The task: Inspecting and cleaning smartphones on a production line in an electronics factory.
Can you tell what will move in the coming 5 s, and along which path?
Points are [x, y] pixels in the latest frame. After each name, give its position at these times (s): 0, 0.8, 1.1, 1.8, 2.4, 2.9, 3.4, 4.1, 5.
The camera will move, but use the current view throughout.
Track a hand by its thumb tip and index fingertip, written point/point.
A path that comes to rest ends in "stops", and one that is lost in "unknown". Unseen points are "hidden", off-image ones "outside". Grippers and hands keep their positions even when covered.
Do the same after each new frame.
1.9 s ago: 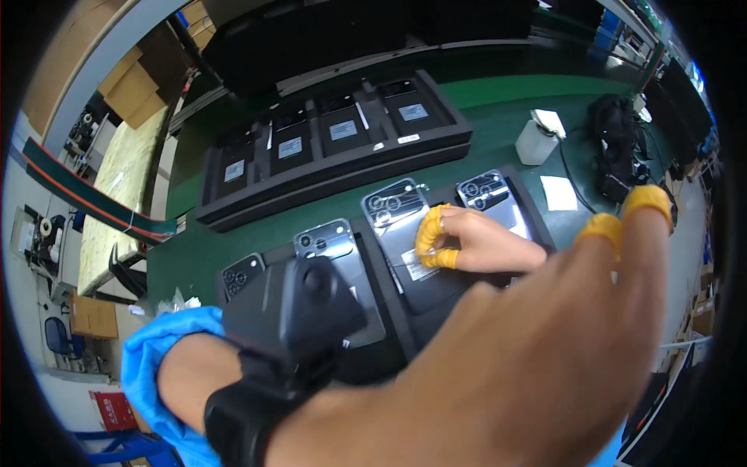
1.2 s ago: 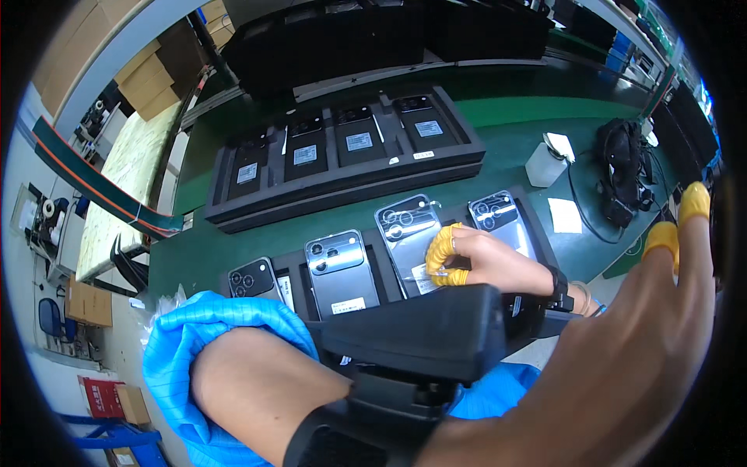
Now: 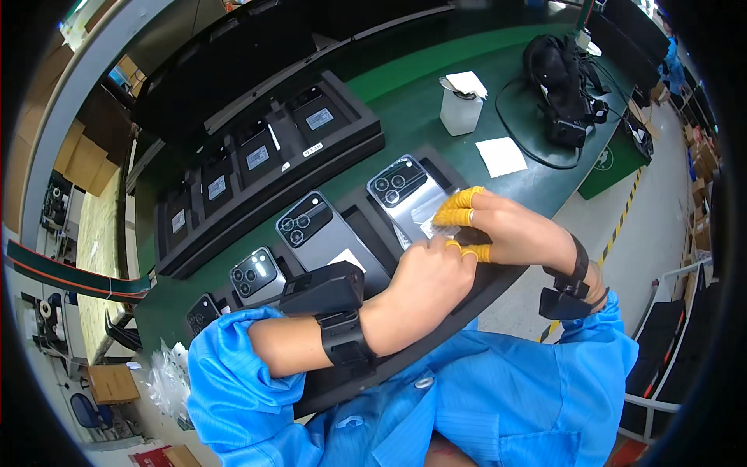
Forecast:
clear plastic film: [425, 217] [423, 109] [228, 177] [278, 298] [287, 309] [281, 305] [279, 300] [230, 345] [146, 323]
left hand: [452, 281]/[450, 270] [444, 300]/[440, 278] [298, 344]/[281, 332] [283, 366]/[267, 361] [296, 373]/[292, 357] [299, 377]/[302, 371] [305, 374]/[288, 350] [265, 402]/[244, 390] [211, 380]/[169, 374]
right hand: [466, 251]/[446, 225] [482, 83]/[462, 69] [281, 186]/[249, 169] [336, 351]/[308, 328] [341, 340]/[308, 321] [341, 344]/[298, 323] [297, 305]/[295, 296] [267, 375]/[245, 356] [174, 319]/[157, 318]

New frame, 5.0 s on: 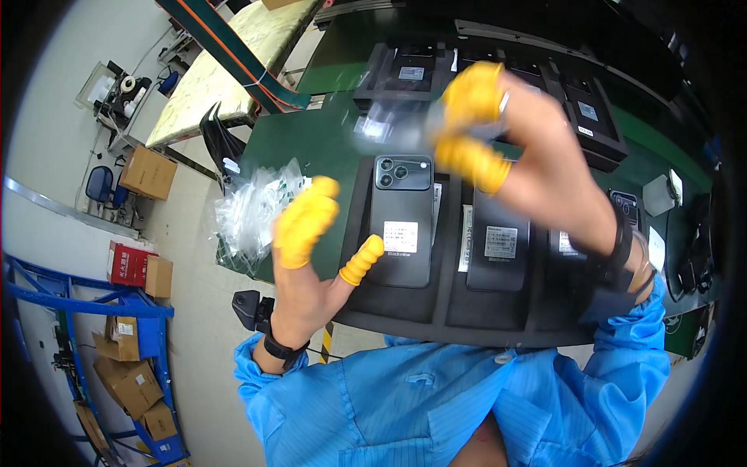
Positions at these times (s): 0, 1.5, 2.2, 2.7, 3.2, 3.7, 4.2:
left hand: [377, 245]/[338, 204] [571, 275]/[602, 228] [560, 247]/[582, 224] [559, 246]/[575, 228] [568, 170]/[547, 98] [572, 188]/[554, 120] [562, 220]/[563, 111]
right hand: [451, 154]/[442, 135] [557, 223]/[582, 132] [568, 203]/[579, 138] [559, 205]/[567, 144] [549, 218]/[559, 201] [545, 236]/[565, 243] [558, 251]/[573, 233]

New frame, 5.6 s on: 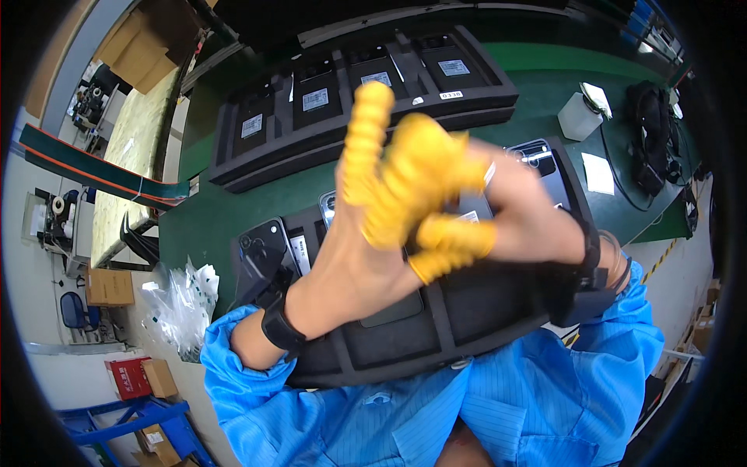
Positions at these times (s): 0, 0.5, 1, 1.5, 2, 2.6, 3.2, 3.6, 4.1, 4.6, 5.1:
left hand: [456, 248]/[425, 123] [427, 207]/[334, 93] [396, 182]/[342, 94] [397, 186]/[390, 107] [447, 235]/[368, 98] [441, 333]/[431, 134] [430, 265]/[340, 96] [428, 211]/[397, 184] [435, 249]/[425, 229] [433, 233]/[424, 214] [456, 288]/[409, 127]
right hand: [431, 233]/[422, 202] [416, 251]/[390, 225] [414, 225]/[399, 221] [417, 239]/[406, 251] [421, 223]/[409, 219] [433, 300]/[419, 276] [497, 228]/[387, 149] [550, 184]/[389, 99] [551, 293]/[417, 109] [589, 239]/[441, 97] [505, 135]/[476, 86]

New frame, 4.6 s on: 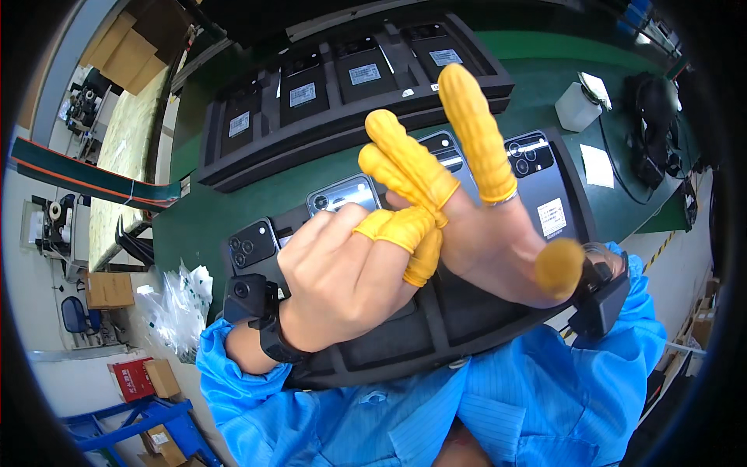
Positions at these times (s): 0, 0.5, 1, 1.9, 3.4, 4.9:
white cleaning cloth: [595, 89] [595, 89] [595, 89] [595, 89] [604, 71] [536, 118]
left hand: [423, 233]/[412, 215] [445, 297]/[394, 123] [453, 327]/[405, 151] [319, 231]/[252, 102] [516, 305]/[521, 272] [529, 291]/[525, 268]
right hand: [591, 255]/[430, 89] [498, 131]/[466, 77] [412, 224]/[433, 211] [599, 118]/[604, 73] [597, 95]/[595, 81] [551, 166]/[548, 158]

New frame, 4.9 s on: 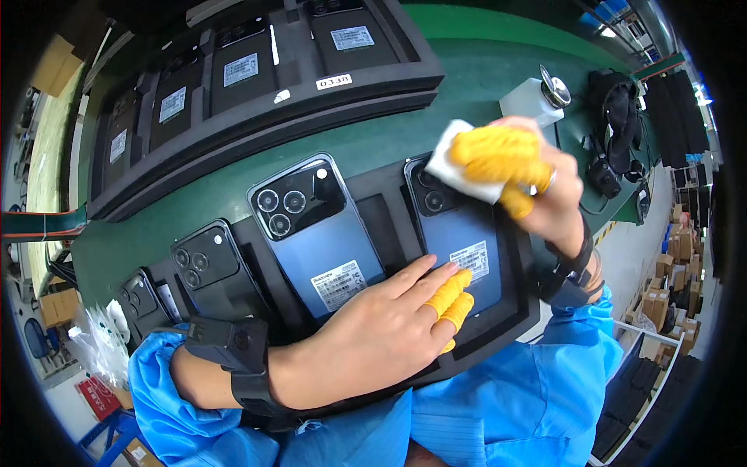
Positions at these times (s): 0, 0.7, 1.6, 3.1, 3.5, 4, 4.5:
white cleaning cloth: [462, 161] [457, 155] [485, 150] [476, 194] [495, 192] [489, 206] [537, 133]
right hand: [484, 191]/[481, 184] [479, 167]/[474, 156] [490, 158]/[483, 151] [487, 218]/[479, 202] [509, 208]/[499, 198] [507, 216]/[500, 210] [566, 127]/[543, 96]

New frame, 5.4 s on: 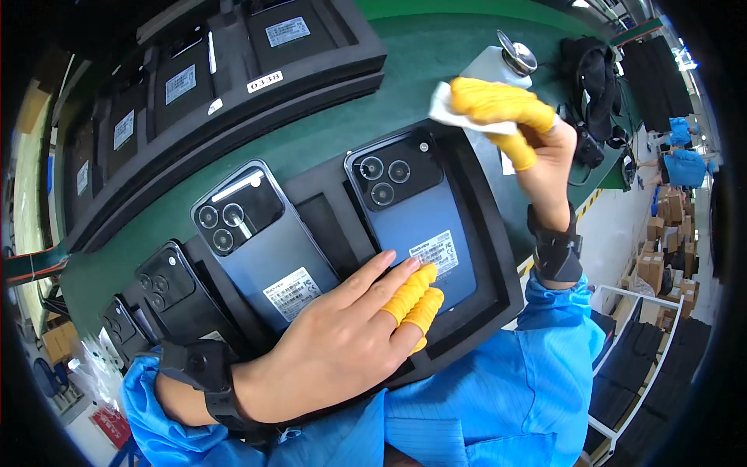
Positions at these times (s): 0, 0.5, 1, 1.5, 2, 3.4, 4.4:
white cleaning cloth: [465, 111] [430, 192] [474, 130] [470, 206] [454, 176] [447, 178] [469, 125]
right hand: [473, 136]/[467, 114] [452, 217]/[444, 206] [485, 130]/[475, 113] [489, 212]/[482, 199] [470, 188]/[466, 183] [467, 207]/[463, 201] [481, 135]/[474, 121]

